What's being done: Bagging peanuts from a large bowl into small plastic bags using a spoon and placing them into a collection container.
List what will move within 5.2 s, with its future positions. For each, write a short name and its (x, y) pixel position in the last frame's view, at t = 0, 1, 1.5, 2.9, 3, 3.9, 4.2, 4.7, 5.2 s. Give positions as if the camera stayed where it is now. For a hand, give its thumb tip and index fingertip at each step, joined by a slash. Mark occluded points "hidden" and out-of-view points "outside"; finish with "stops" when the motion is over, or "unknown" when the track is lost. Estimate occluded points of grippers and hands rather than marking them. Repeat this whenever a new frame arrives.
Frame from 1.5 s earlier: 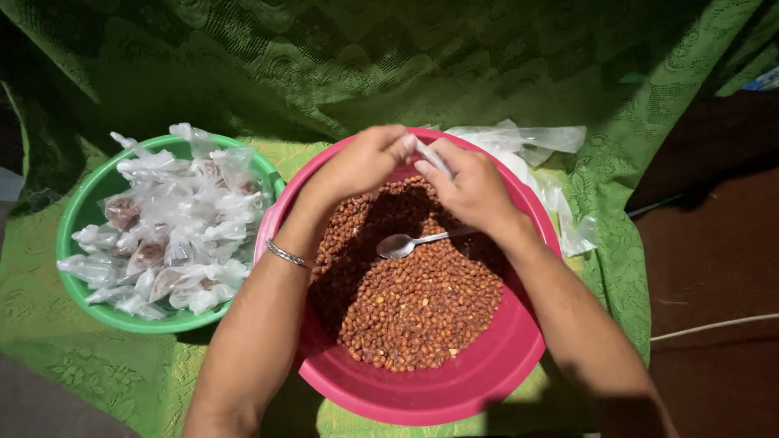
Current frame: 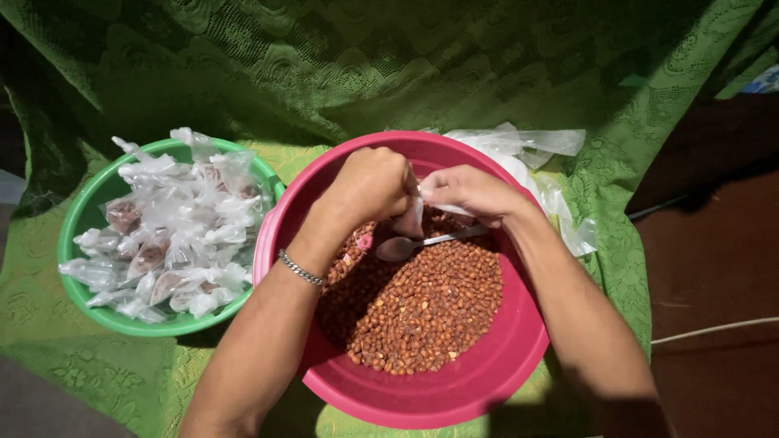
small plastic bag of peanuts: (411, 213) (415, 172) (417, 158) (429, 173) (425, 167) (54, 139) (127, 196) hidden hidden
left hand: (405, 200)/(405, 196) (427, 159)/(420, 158) (422, 164)/(425, 160) (424, 150)/(428, 140) (413, 141)/(419, 131) (4, 124)/(11, 126) (101, 195)/(98, 187) (325, 181)/(326, 162) (455, 179)/(461, 157)
right hand: (423, 195)/(427, 201) (414, 170)/(408, 167) (422, 168)/(424, 159) (429, 175)/(428, 166) (423, 181)/(422, 167) (420, 160)/(423, 147) (419, 162)/(422, 147) (429, 156)/(428, 149) (462, 136)/(459, 129)

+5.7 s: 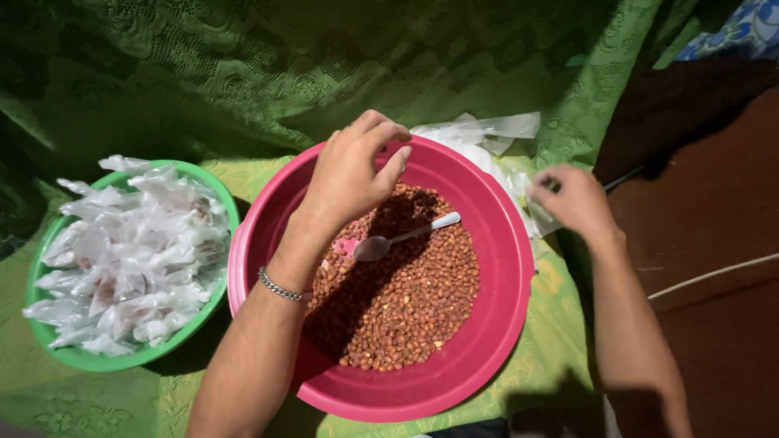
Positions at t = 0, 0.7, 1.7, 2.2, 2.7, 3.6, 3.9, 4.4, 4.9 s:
small clear plastic bag: (536, 209) (566, 140) (397, 151) (384, 172) (379, 156) (374, 158) (377, 163) (358, 151) (360, 152)
metal spoon: (402, 237) (402, 237) (402, 237) (402, 237) (402, 237) (402, 237) (395, 241) (395, 223) (385, 265)
left hand: (407, 157)/(407, 142) (415, 169)/(415, 162) (384, 169)/(385, 164) (382, 127)/(379, 112) (380, 147)/(382, 138) (379, 143)/(375, 144) (380, 143)/(376, 146) (362, 128)/(361, 124) (363, 131)/(362, 128)
right hand: (530, 194)/(533, 191) (603, 133)/(601, 140) (452, 110)/(479, 70) (389, 154)/(387, 168) (380, 158)/(383, 131) (412, 185)/(406, 179) (410, 240)/(409, 229) (423, 227)/(413, 219) (394, 259)/(394, 251)

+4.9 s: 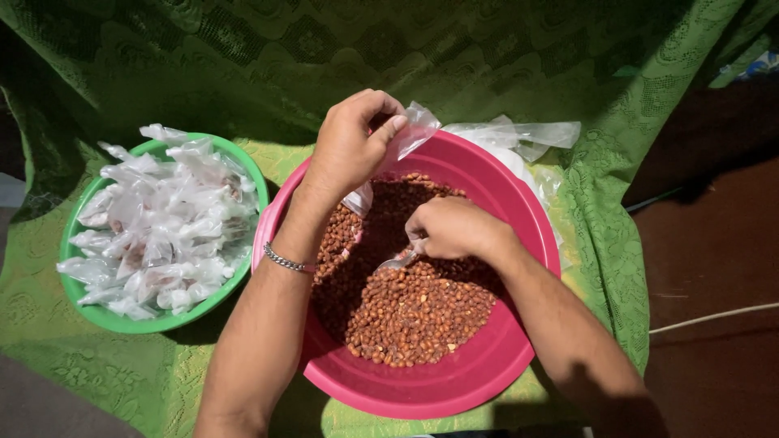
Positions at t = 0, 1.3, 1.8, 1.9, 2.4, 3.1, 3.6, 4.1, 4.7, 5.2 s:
small clear plastic bag: (399, 142) (431, 187) (427, 192) (427, 192) (424, 192) (421, 186) (419, 185) (420, 186) (415, 183) (413, 170)
metal spoon: (407, 259) (515, 184) (505, 182) (504, 181) (498, 175) (502, 165) (510, 153) (501, 154) (503, 121) (516, 89)
left hand: (403, 121)/(402, 118) (444, 170)/(440, 175) (450, 172)/(448, 179) (452, 172)/(447, 181) (454, 168)/(449, 172) (450, 151)/(446, 158) (451, 146)/(447, 154) (453, 145)/(449, 153) (447, 134)/(445, 140) (435, 121)/(438, 123)
right hand: (417, 254)/(417, 247) (546, 181)/(561, 189) (525, 178)/(545, 185) (524, 176)/(544, 182) (521, 166)/(528, 154) (532, 156)/(554, 155) (542, 145)/(572, 139) (534, 143)/(552, 142) (583, 105)/(563, 119) (558, 81)/(591, 78)

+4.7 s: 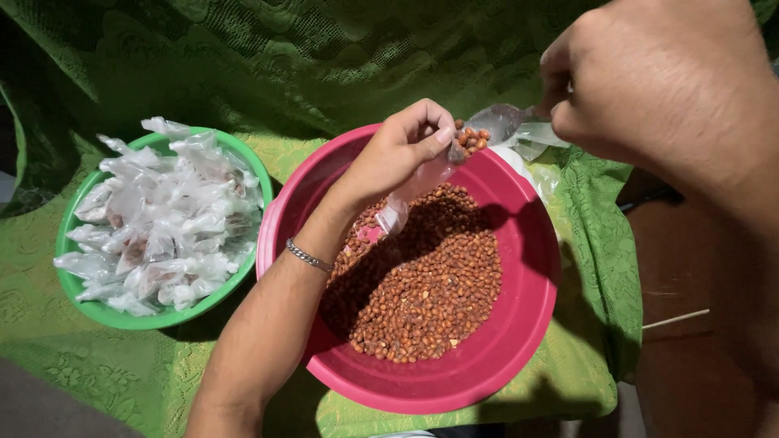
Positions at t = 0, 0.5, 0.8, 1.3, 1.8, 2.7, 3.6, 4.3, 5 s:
small clear plastic bag: (421, 180) (421, 166) (414, 155) (418, 158) (419, 160) (470, 143) (451, 115) (429, 158) (434, 156)
metal spoon: (514, 118) (525, 87) (480, 165) (423, 188) (433, 199) (527, 148) (412, 240) stops
left hand: (454, 131)/(451, 137) (443, 118)/(446, 120) (435, 106)/(434, 111) (441, 114)/(442, 116) (441, 121)/(441, 120) (449, 161)/(465, 166) (410, 139)/(404, 151) (423, 159)/(417, 168) (440, 156)/(450, 135)
right hand: (590, 103)/(569, 117) (564, 80)/(596, 78) (514, 165)/(513, 161) (440, 155)/(445, 144) (457, 144)/(454, 145) (522, 88)/(522, 93) (433, 226)/(431, 218) (428, 180)/(421, 161) (446, 144)/(446, 165)

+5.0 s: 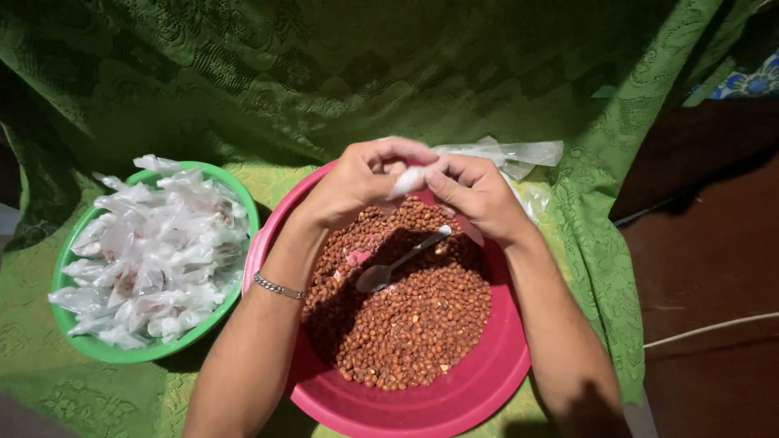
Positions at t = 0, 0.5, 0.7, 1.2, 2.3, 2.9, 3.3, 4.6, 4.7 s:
small clear plastic bag: (410, 181) (413, 226) (414, 207) (401, 174) (406, 175) (418, 177) (427, 184) (292, 113) (230, 126)
left hand: (416, 182)/(426, 160) (422, 211)/(431, 201) (416, 212)/(417, 206) (396, 181)/(396, 185) (413, 174)/(417, 175) (421, 165)/(428, 165) (423, 179)/(432, 165) (266, 105)/(262, 100) (198, 118)/(194, 112)
right hand: (421, 170)/(422, 190) (420, 184)/(424, 200) (418, 185)/(419, 202) (409, 175)/(410, 190) (409, 180)/(413, 167) (424, 172)/(422, 173) (426, 171)/(428, 173) (415, 174)/(417, 175) (413, 176)/(414, 178)

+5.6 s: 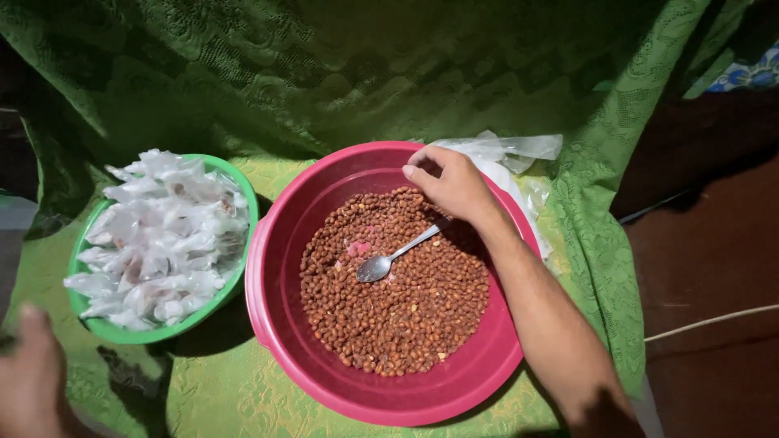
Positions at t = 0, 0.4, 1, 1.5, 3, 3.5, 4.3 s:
empty clear plastic bag: hidden hidden hidden hidden (519, 101) (393, 137) (388, 153)
green plastic basin of filled bags: (163, 248) (175, 241) (192, 211) stops
left hand: (30, 303)/(11, 361) (121, 306)/(96, 297) (144, 278)/(71, 284) (396, 163)/(399, 139) (403, 134)/(428, 168) (390, 133)/(396, 128) (400, 139)/(400, 130)
right hand: (407, 170)/(408, 172) (408, 172)/(409, 173) (406, 164)/(407, 167) (561, 148)/(558, 149) (544, 107)/(546, 104) (370, 215)/(373, 213) (403, 241)/(400, 232)

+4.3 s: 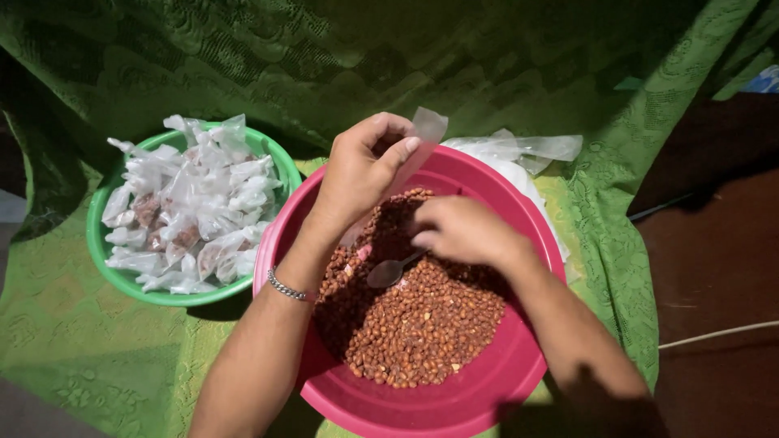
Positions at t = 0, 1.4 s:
metal spoon: (405, 262) (417, 221)
right hand: (416, 248)/(413, 238) (434, 227)/(440, 217)

